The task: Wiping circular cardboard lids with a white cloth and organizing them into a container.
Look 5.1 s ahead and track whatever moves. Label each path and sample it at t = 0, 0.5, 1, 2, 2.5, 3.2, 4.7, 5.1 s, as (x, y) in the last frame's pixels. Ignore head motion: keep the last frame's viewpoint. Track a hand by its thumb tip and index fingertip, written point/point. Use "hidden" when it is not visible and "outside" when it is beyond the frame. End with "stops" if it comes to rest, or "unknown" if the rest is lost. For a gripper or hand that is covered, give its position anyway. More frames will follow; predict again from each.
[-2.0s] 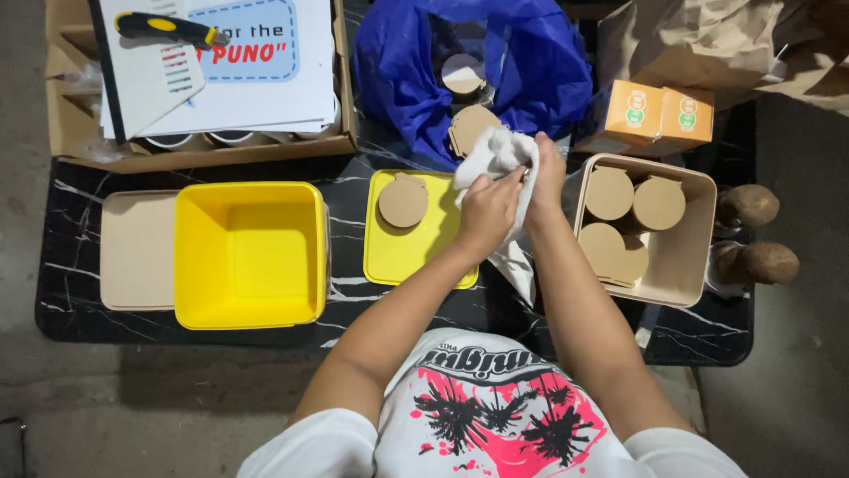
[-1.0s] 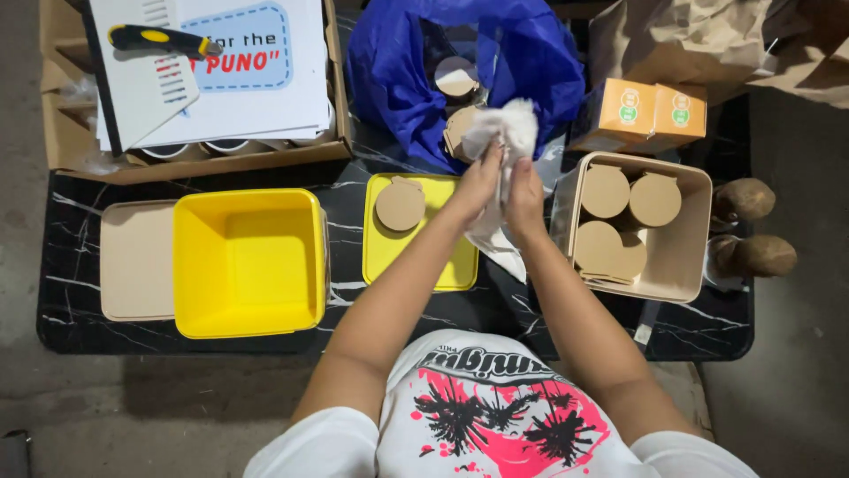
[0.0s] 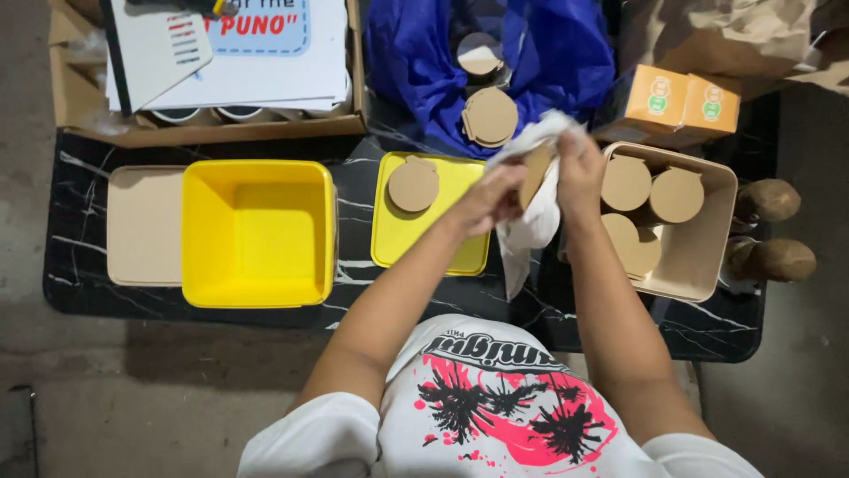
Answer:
white cloth: (537, 179) (543, 189) (527, 179) (527, 195) stops
stack of round cardboard lids: (413, 186) (413, 186) (411, 184) (411, 177) (414, 180) (416, 190) (678, 259) (662, 258)
round cardboard lid: (533, 175) (406, 166) (416, 181) hidden hidden hidden hidden hidden
left hand: (518, 170)/(529, 174) (412, 158)/(405, 150) (423, 170)/(388, 164) (405, 200)/(393, 164) (414, 204)/(393, 167) (415, 204)/(404, 175) (655, 242)/(665, 224) (656, 244)/(659, 230)
right hand: (569, 141)/(555, 142) (555, 153)/(556, 124) (484, 167)/(485, 154) (433, 195)/(428, 159) (437, 200)/(432, 156) (431, 201)/(421, 170) (667, 260)/(678, 242) (660, 251)/(672, 237)

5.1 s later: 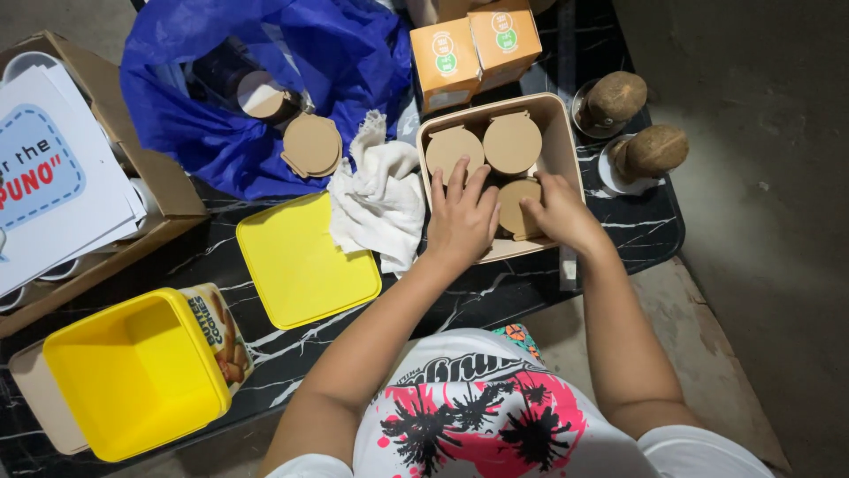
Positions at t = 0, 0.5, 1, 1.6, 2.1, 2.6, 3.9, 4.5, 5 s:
white cloth: (377, 197) (377, 197) (377, 197) (377, 197) (385, 194) (361, 196) (403, 170) (367, 170) (349, 174)
round cardboard lid: (312, 143) (312, 143) (312, 143) (312, 143) (312, 143) (312, 143) (316, 142) (311, 178) (331, 222)
left hand: (495, 207)/(492, 192) (496, 207)/(495, 190) (492, 210)/(492, 191) (352, 247)/(338, 225) (308, 264)/(293, 250) (353, 202)/(354, 192) (325, 159)/(284, 142) (313, 195)/(305, 185) (323, 246)/(318, 230)
right hand: (524, 198)/(535, 175) (527, 194)/(533, 187) (526, 194)/(539, 176) (457, 190)/(459, 181) (394, 242)/(394, 231) (348, 178)/(345, 172) (441, 166)/(419, 150) (379, 196)/(367, 179) (343, 168)/(335, 169)

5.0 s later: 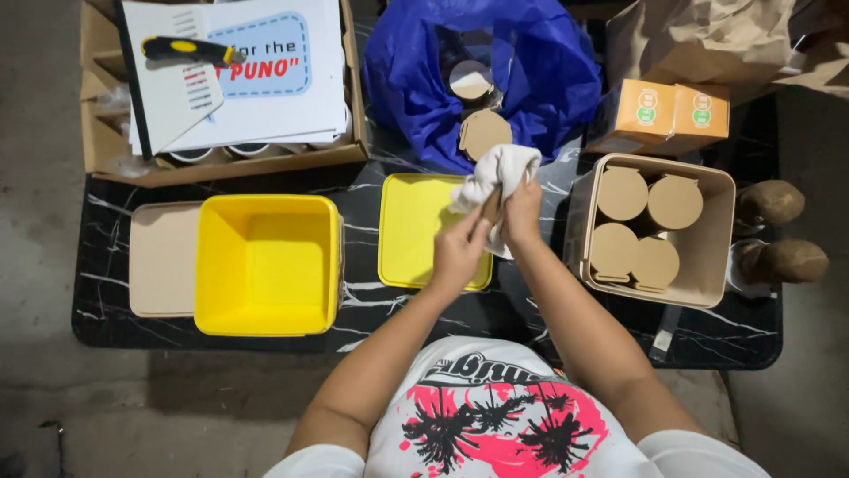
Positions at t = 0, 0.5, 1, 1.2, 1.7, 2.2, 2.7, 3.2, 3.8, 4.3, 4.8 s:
white cloth: (501, 175) (505, 172) (519, 184) (528, 191) (573, 184) (576, 193) (542, 166) (517, 161) (495, 171) (546, 182) (570, 189)
round cardboard lid: (491, 206) (493, 203) (501, 222) (507, 220) (525, 210) (611, 207) (510, 204) (505, 201) (481, 203) (514, 180) (541, 185)
left hand: (486, 222)/(482, 207) (489, 218)/(486, 198) (506, 209)/(516, 208) (510, 203)/(519, 200) (506, 192)/(518, 181) (480, 131)/(481, 116) (505, 214)/(504, 202) (505, 227)/(512, 204) (494, 209)/(499, 199) (503, 197)/(504, 189) (527, 208)/(518, 208)
right hand: (512, 167)/(500, 165) (514, 178)/(511, 162) (514, 209)/(527, 179) (516, 221)/(534, 183) (579, 204)/(578, 174) (638, 195)/(619, 178) (573, 152)/(553, 144) (531, 163)/(524, 150) (495, 186)/(508, 152) (547, 176)/(560, 154) (611, 165)/(567, 158)

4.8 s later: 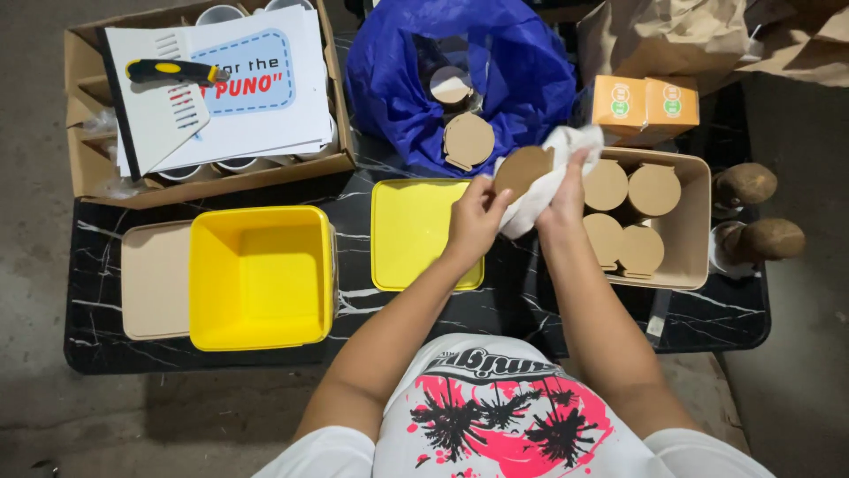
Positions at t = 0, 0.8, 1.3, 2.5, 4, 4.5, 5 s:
white cloth: (550, 175) (573, 150) (547, 158) (552, 163) (521, 149) (531, 152) (535, 159)
round cardboard lid: (523, 173) (500, 187) (517, 197) (392, 199) stops
round cardboard lid: (468, 139) (468, 139) (468, 139) (468, 124) (513, 178) (500, 170) (494, 155)
left hand: (510, 193)/(502, 194) (482, 191)/(485, 181) (500, 207)/(495, 196) (473, 156)/(445, 116) (511, 199)/(510, 186) (506, 175)/(505, 164) (476, 150)/(483, 139)
right hand: (587, 149)/(546, 146) (583, 149)/(580, 144) (555, 141)/(552, 134) (594, 147)/(571, 136) (525, 140)/(532, 132) (527, 149)/(529, 142) (521, 154)/(527, 144)

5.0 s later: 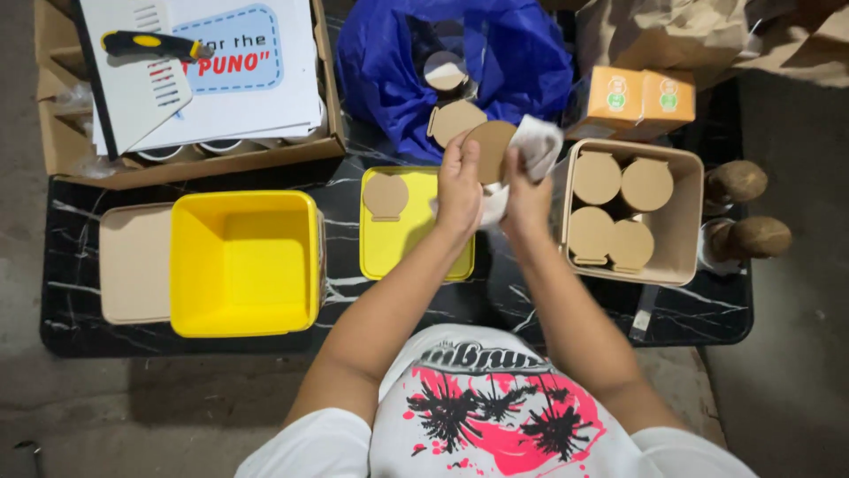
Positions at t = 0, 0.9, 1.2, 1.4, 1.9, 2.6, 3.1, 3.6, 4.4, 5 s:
white cloth: (531, 154) (526, 180) (526, 159) (529, 167) (547, 167) (559, 171) (514, 154) (506, 147) (509, 159) (530, 167)
round cardboard lid: (490, 150) (482, 171) (510, 182) (493, 190) (389, 188) stops
round cardboard lid: (456, 122) (456, 122) (456, 122) (456, 122) (456, 122) (470, 124) (492, 177) (488, 177) (483, 182) (492, 169)
left hand: (471, 144)/(479, 132) (475, 170)/(473, 147) (502, 192)/(499, 153) (473, 189)/(483, 157) (389, 184)/(384, 163) (457, 154)/(462, 98) (493, 177)/(500, 180) (492, 187)/(488, 182) (490, 192)/(491, 186) (491, 179)/(496, 176)
right hand: (517, 149)/(523, 139) (516, 183)/(519, 163) (514, 165)/(522, 150) (523, 157)/(531, 142) (575, 150)/(574, 138) (593, 158)/(571, 141) (506, 158)/(528, 131) (498, 149)/(511, 129) (499, 167)/(527, 143) (513, 169)/(519, 149)

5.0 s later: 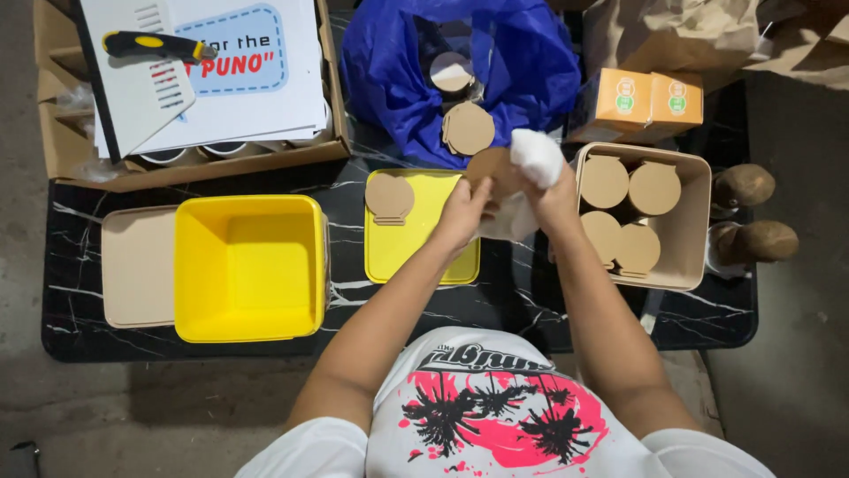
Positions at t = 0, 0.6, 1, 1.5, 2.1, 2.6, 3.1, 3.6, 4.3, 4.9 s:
white cloth: (531, 170) (511, 180) (542, 173) (546, 181) (552, 184) (536, 164) (529, 170) (481, 170) (500, 161) (539, 151)
round cardboard lid: (492, 173) (489, 206) (447, 181) (388, 187) stops
round cardboard lid: (468, 127) (468, 127) (468, 127) (468, 127) (468, 127) (464, 125) (441, 108) (437, 117) (481, 189) (507, 177)
left hand: (492, 182)/(496, 179) (501, 189)/(502, 183) (437, 181)/(433, 167) (383, 176)/(367, 164) (472, 159)/(461, 105) (468, 152)/(448, 102) (441, 111)/(444, 112) (429, 116)/(432, 131) (490, 193)/(483, 185) (504, 180)/(502, 173)
right hand: (514, 172)/(519, 152) (513, 179)/(522, 162) (543, 165)/(555, 145) (552, 172)/(560, 153) (561, 174)/(569, 159) (538, 155)/(549, 137) (540, 151)/(536, 147) (468, 144)/(466, 141) (494, 159)/(503, 154) (537, 145)/(533, 138)

